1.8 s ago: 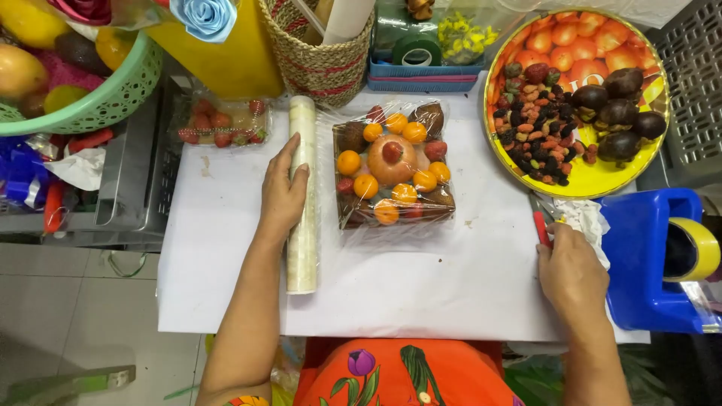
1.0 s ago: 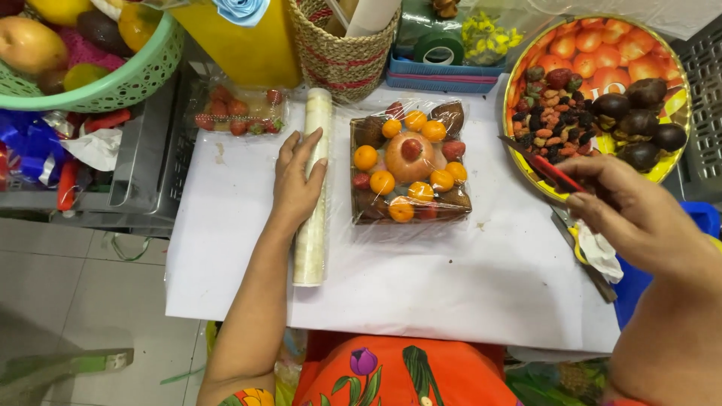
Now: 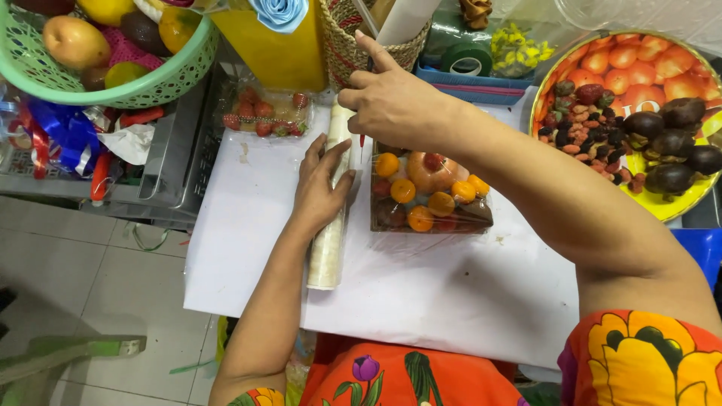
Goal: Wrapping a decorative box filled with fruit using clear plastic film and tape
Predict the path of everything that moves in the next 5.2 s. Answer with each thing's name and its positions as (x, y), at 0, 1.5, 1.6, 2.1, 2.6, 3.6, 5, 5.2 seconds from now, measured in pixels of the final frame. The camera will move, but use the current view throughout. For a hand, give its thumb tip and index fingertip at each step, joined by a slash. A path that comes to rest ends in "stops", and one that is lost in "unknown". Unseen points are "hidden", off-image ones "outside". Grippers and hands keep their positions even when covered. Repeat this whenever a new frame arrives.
red utility knife: (362, 135) (359, 133) (359, 131) (359, 131) (360, 111) hidden hidden hidden
left hand: (350, 173)/(348, 141) (344, 176)/(347, 144) (344, 177)/(348, 144) (344, 178)/(348, 144) (346, 175)/(349, 140) (345, 177)/(353, 136) (352, 163)/(373, 121) (351, 162)/(372, 123)
right hand: (359, 118)/(372, 130) (359, 117)/(369, 125) (361, 115)/(371, 122) (356, 117)/(365, 123) (359, 89)/(371, 100) (364, 75)/(374, 90) (372, 77)/(380, 82) (376, 70)/(389, 75)

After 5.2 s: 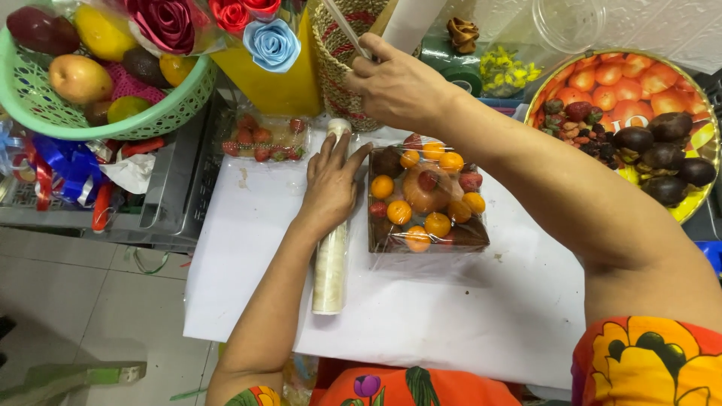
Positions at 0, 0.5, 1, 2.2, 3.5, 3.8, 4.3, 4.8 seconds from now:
red utility knife: hidden (381, 107) (404, 162) (365, 165) (356, 244) (356, 181) (348, 228) (341, 206)
left hand: (350, 185)/(368, 146) (339, 178)/(348, 134) (342, 173)/(347, 141) (339, 172)/(351, 144) stops
right hand: (371, 98)/(383, 102) (425, 108)/(412, 103) (438, 194)/(423, 187) (367, 170)/(365, 157) (352, 258)/(364, 251) (355, 194)/(364, 192) (346, 241)/(348, 246) (348, 185)/(340, 179)

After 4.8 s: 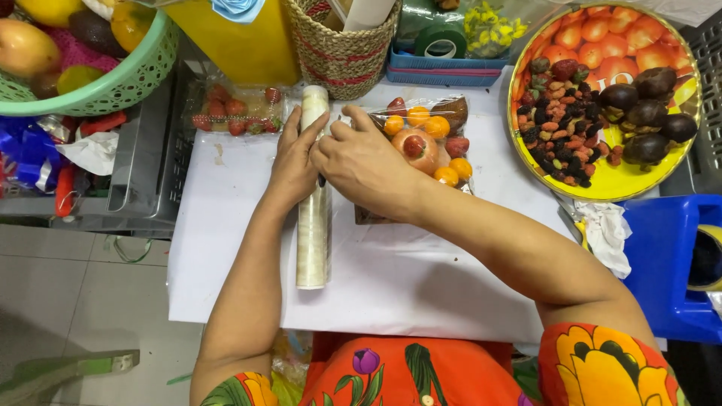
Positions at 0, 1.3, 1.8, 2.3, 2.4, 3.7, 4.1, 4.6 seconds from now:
red utility knife: (322, 178) (355, 303) (349, 301) (350, 287) (352, 293) (377, 315) (382, 300) (369, 306)
right hand: (328, 155)/(320, 149) (361, 342)/(359, 335) (363, 337)/(352, 330) (359, 321)/(350, 313) (363, 329)/(357, 324) (398, 356)/(390, 346) (401, 343)/(395, 333) (384, 340)/(378, 331)

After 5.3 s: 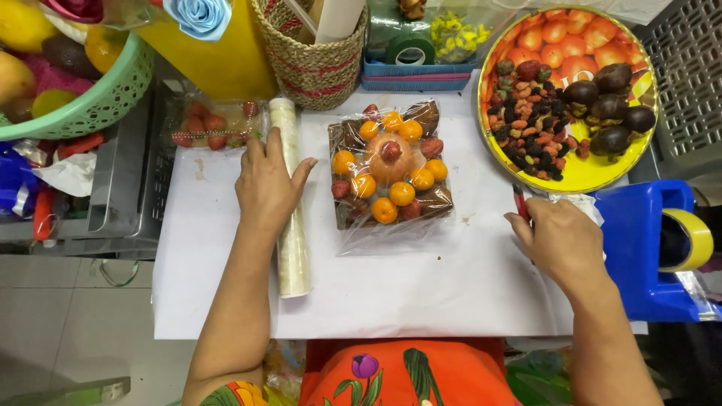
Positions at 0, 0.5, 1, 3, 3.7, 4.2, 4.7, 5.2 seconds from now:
roll of clear plastic film: (289, 197) (296, 195) (300, 129) hidden hidden hidden (302, 30) (302, 30)
red utility knife: (521, 206) (504, 184) (505, 179) (544, 220) (538, 217) stops
left hand: (312, 158)/(274, 131) (310, 170)/(280, 133) (312, 151)/(271, 84) unknown
right hand: (514, 216)/(537, 225) (505, 199)/(517, 198) (502, 193)/(516, 192) (546, 240)/(534, 235) (489, 196)/(484, 193) (462, 159)/(455, 151) (459, 131)/(455, 114) (445, 140)/(437, 130)

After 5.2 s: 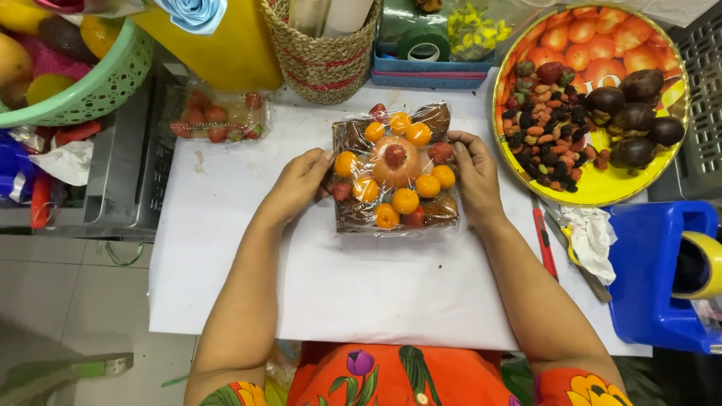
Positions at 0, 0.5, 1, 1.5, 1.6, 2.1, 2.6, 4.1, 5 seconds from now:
left hand: (330, 152)/(336, 172) (331, 159)/(334, 173) (324, 143)/(330, 120) (332, 133)/(330, 127) (332, 131)/(331, 127) (321, 122)/(322, 123) (314, 137)/(327, 147) (321, 158)/(323, 156) (313, 157)/(316, 157)
right hand: (456, 144)/(448, 132) (458, 146)/(452, 131) (457, 146)/(451, 131) (456, 146)/(450, 131) (456, 147)/(450, 131) (457, 146)/(450, 130) (458, 144)/(450, 130) (415, 162)/(414, 151) (412, 148)/(409, 146)

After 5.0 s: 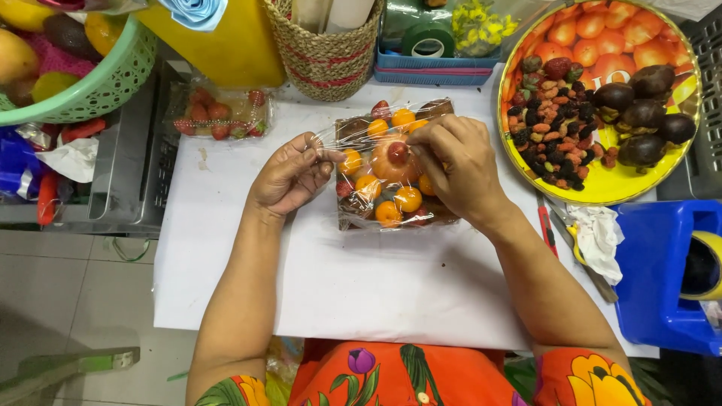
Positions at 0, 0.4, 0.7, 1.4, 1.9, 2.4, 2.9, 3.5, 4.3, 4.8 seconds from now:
left hand: (315, 154)/(318, 154) (314, 154)/(316, 153) (311, 151)/(313, 153) (324, 164)/(326, 153) (334, 162)/(333, 155) (333, 161)/(333, 157) (335, 161)/(335, 155) (333, 160)/(332, 155) (336, 163)/(335, 157) (316, 147)/(320, 153)
right hand: (414, 145)/(411, 143) (392, 160)/(387, 147) (393, 160)/(389, 142) (395, 165)/(389, 135) (395, 167)/(392, 136) (411, 158)/(406, 125) (425, 167)/(420, 150) (387, 159)/(385, 144) (394, 165)/(386, 143) (421, 151)/(410, 136)

